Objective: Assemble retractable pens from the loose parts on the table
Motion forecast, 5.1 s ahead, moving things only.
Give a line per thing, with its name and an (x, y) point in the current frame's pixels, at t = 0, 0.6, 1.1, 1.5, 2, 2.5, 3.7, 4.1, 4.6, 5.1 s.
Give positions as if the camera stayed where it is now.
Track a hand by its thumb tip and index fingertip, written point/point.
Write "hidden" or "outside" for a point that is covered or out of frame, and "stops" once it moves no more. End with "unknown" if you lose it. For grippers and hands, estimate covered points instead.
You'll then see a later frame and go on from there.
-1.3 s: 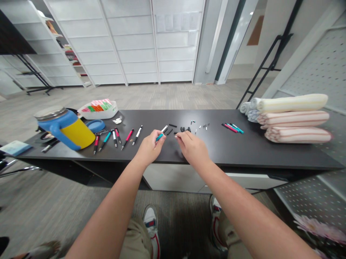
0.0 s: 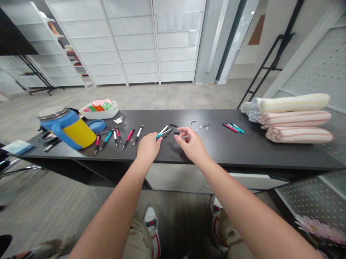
teal pen barrel with refill: (158, 136) (157, 137) (160, 138) (163, 140) (164, 140) (164, 140) (166, 142) (168, 143) (171, 145) (171, 146)
black pen grip with tip: (177, 133) (178, 134) (179, 134) (180, 130) (182, 132) (182, 132) (174, 141) (174, 143) (176, 144) (178, 145)
left hand: (161, 138)/(159, 141) (163, 135)/(163, 138) (165, 137)/(167, 138) (167, 139)/(169, 141) (169, 140)/(169, 143) (168, 140)/(168, 143) (170, 144)/(172, 143) (170, 145)/(172, 145) stops
right hand: (175, 136)/(177, 131) (177, 134)/(176, 135) (178, 133)/(181, 136) (182, 132)/(180, 128) (185, 128)/(186, 130) (185, 129)/(185, 129) (174, 142)/(175, 141) (174, 144)/(175, 145) (174, 146)/(177, 148) (175, 148)/(175, 146)

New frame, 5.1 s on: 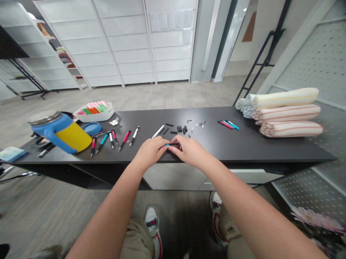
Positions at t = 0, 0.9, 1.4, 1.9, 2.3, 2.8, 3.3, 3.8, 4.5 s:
right hand: (171, 147)/(172, 145) (172, 146)/(174, 150) (173, 146)/(173, 148) (172, 146)/(173, 150) (172, 144)/(174, 149) (172, 144)/(175, 150) (172, 144)/(176, 151) (172, 144)/(175, 150) (143, 177)/(144, 163)

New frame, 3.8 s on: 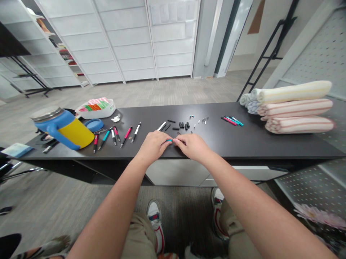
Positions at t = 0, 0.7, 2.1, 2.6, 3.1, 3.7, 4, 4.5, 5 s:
teal pen barrel with refill: (169, 140) hidden (156, 131) (159, 139) (158, 139) (167, 145) stops
black pen grip with tip: hidden hidden (151, 122) (152, 133) (146, 128) (150, 131) (150, 130) (154, 126) (156, 129)
small pen clicker piece: (193, 117) (193, 117) (193, 117) (193, 117) (193, 117) (193, 117) (193, 117) (193, 117) (188, 125)
right hand: (174, 140)/(177, 146) (145, 173)/(146, 159) (130, 227)/(138, 219) (175, 152)/(179, 154) (179, 143)/(182, 150) (175, 151)/(176, 152) (174, 151)/(176, 151) (199, 117)/(198, 117) (190, 117)/(192, 117)

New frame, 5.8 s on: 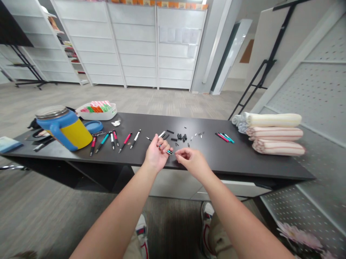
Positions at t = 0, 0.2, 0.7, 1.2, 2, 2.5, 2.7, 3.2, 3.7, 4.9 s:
black pen grip with tip: (150, 140) (149, 141) (151, 144) (152, 143) (151, 144) (150, 142) (159, 141) (154, 138) (157, 140) (157, 141)
left hand: (158, 134)/(158, 146) (157, 135)/(158, 147) (158, 137)/(160, 148) (159, 137)/(161, 149) (158, 136)/(161, 147) (159, 135)/(161, 147) (168, 134)/(167, 149) (161, 131)/(164, 145) (148, 133)/(161, 144) (147, 133)/(161, 146)

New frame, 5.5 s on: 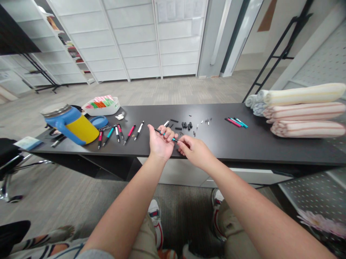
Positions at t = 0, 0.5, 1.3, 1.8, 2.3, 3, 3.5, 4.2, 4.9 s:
left hand: (148, 124)/(161, 134) (147, 124)/(161, 135) (155, 122)/(161, 134) (154, 123)/(161, 134) (155, 123)/(161, 134) (154, 126)/(161, 135) (154, 125)/(161, 135) (151, 124)/(161, 134) (156, 123)/(162, 135)

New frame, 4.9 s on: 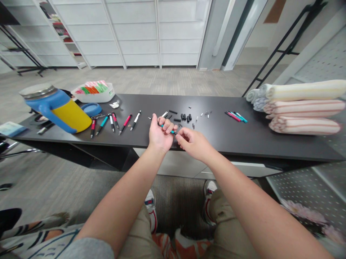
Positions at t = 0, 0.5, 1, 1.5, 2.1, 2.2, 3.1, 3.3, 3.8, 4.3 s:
teal pen barrel with refill: (169, 129) (170, 130) (172, 124) (175, 120) (174, 121) (174, 121) (174, 121) (173, 122) (173, 123) (172, 126)
black pen grip with tip: (152, 119) (153, 119) (157, 116) (160, 112) (160, 112) (160, 112) (161, 111) (161, 111) (162, 111) (166, 109)
left hand: (154, 112)/(160, 126) (157, 112)/(162, 125) (168, 116)/(169, 118) (174, 115)/(177, 114) (173, 114)/(175, 115) (173, 114)/(175, 115) (173, 114)/(175, 116) (173, 115)/(175, 117) (174, 115)/(176, 119) (176, 116)/(178, 120)
right hand: (177, 137)/(179, 141) (178, 138)/(180, 142) (181, 130)/(182, 139) (184, 125)/(183, 133) (180, 128)/(182, 134) (180, 128)/(182, 133) (180, 129)/(181, 137) (180, 129)/(181, 137) (178, 133)/(180, 140) (176, 139)/(181, 145)

